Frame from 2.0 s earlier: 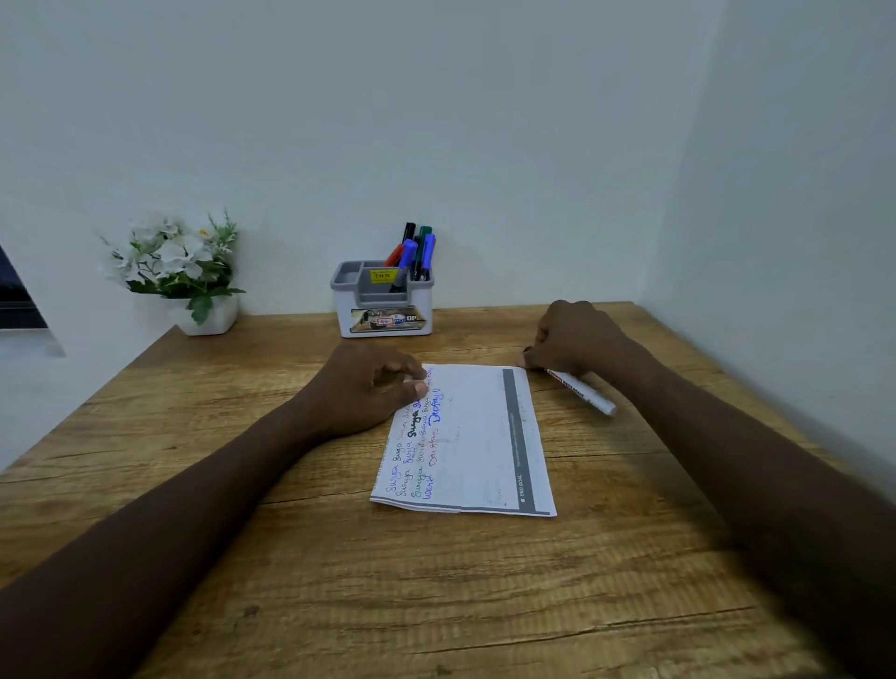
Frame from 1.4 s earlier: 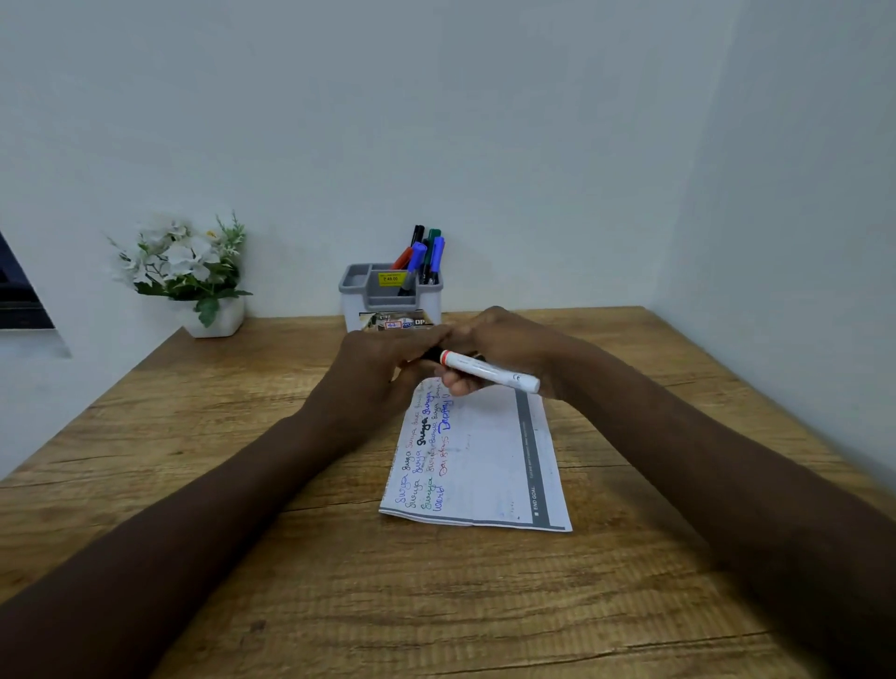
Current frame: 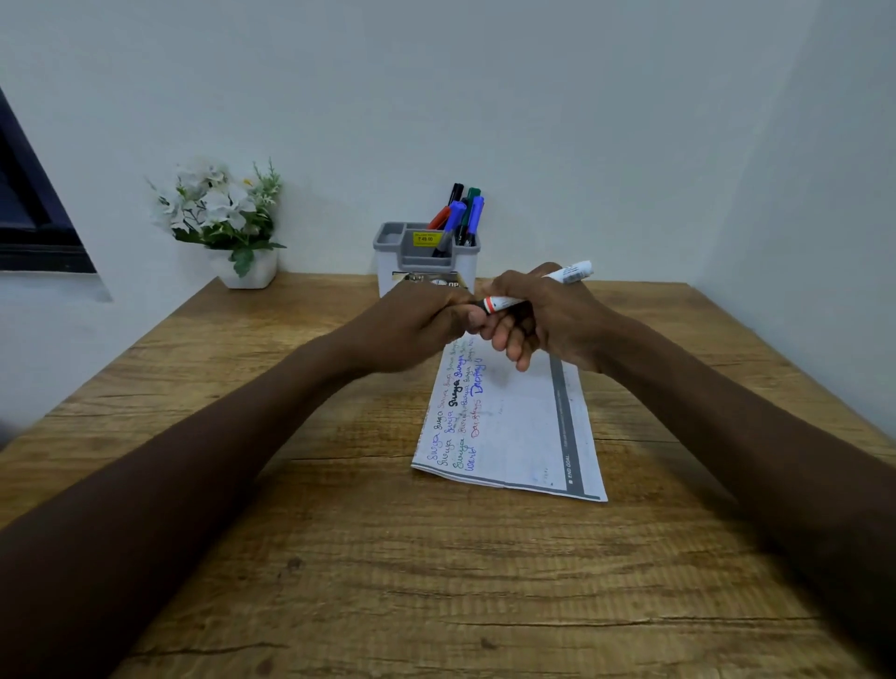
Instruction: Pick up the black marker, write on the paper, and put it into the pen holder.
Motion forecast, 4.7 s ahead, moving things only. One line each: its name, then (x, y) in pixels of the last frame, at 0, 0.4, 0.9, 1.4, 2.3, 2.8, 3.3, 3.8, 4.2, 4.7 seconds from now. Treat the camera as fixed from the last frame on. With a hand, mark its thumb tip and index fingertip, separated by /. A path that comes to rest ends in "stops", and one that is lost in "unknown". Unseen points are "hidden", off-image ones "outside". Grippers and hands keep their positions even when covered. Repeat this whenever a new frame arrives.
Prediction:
white-barrelled black marker: (528, 291) (560, 291) (512, 297) (515, 301) (516, 297) stops
black marker cap: (476, 305) (451, 316) (417, 330) stops
left hand: (465, 309)/(452, 338) (448, 304)/(430, 342) (463, 377)/(463, 355) (460, 378)/(450, 363) (460, 376)/(453, 359) (459, 377)/(453, 358) (460, 375)/(459, 354) (457, 378)/(432, 360) (461, 377)/(457, 356) (461, 378)/(449, 359)
right hand: (492, 285)/(493, 322) (516, 304)/(510, 312) (487, 329)/(495, 335) (488, 333)/(498, 337) (489, 329)/(498, 335) (489, 325)/(497, 333) stops

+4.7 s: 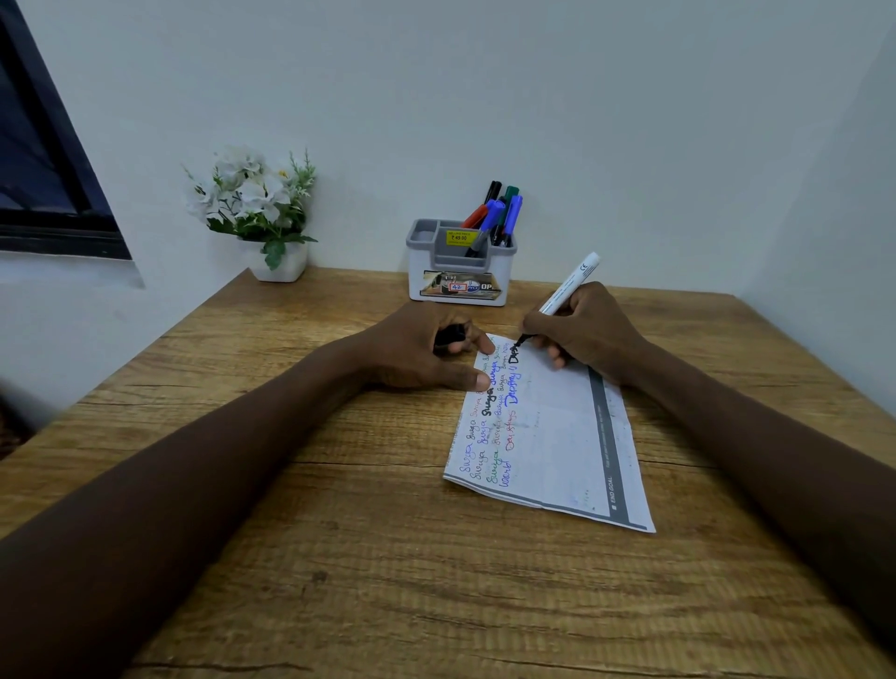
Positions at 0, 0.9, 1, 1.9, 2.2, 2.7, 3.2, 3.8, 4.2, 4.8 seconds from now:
white-barrelled black marker: (559, 298) (561, 314) (561, 333) (553, 393) (554, 389) (555, 377) (557, 371) (557, 368) (566, 357) (562, 356)
paper with handwriting: (549, 428) (541, 407) stops
left hand: (495, 385)/(483, 366) (493, 407)/(480, 367) (494, 406)/(476, 368) (490, 417)/(464, 372) stops
right hand: (526, 325)/(535, 333) (521, 351)/(525, 357) (519, 369)/(523, 375) (505, 445)/(514, 435) (514, 444)/(519, 439) (513, 429)/(520, 424) (515, 420)/(519, 416) (515, 414)/(520, 410) (521, 396)/(532, 403) (516, 399)/(524, 397)

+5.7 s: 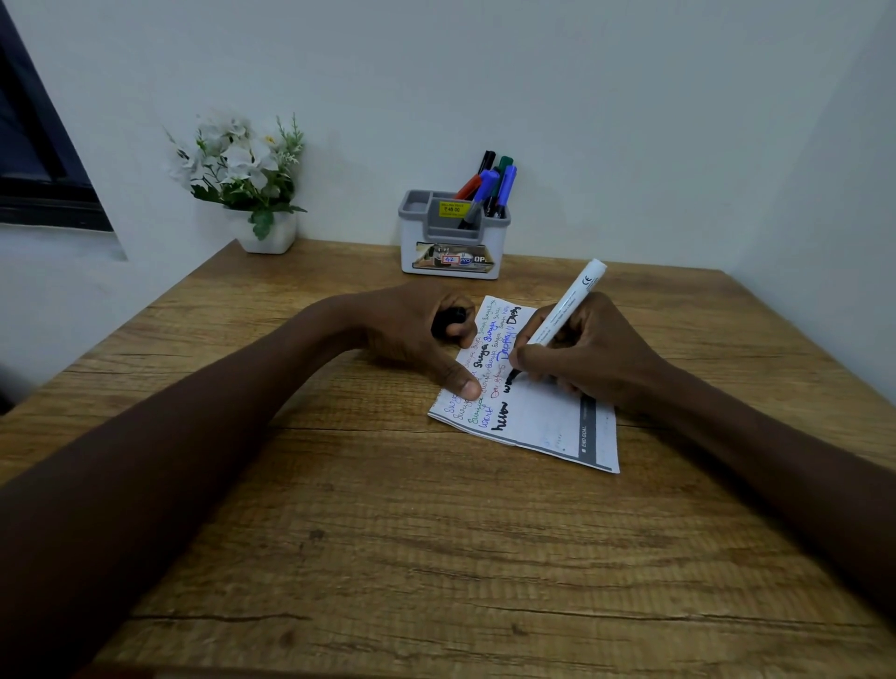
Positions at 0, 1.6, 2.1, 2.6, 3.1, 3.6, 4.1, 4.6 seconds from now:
white-barrelled black marker: (557, 318) (561, 308) (568, 307) (570, 302) (573, 287) (545, 309) (523, 314) (518, 266)
black marker cap: (451, 316) (451, 318) (451, 319) (451, 320) (478, 312) (487, 314) (479, 310) (486, 249)
left hand: (480, 387)/(458, 342) (482, 385)/(459, 343) (479, 393)/(461, 349) (492, 349)/(460, 343) (499, 327)/(503, 301) (495, 330)/(500, 310) (494, 327)/(496, 299) (493, 272)/(484, 244)
right hand: (514, 357)/(524, 361) (520, 339)/(533, 351) (525, 339)/(535, 347) (524, 327)/(534, 331) (579, 274)/(557, 287) (544, 303)/(543, 310) (536, 310)/(534, 316) (504, 269)/(504, 254)

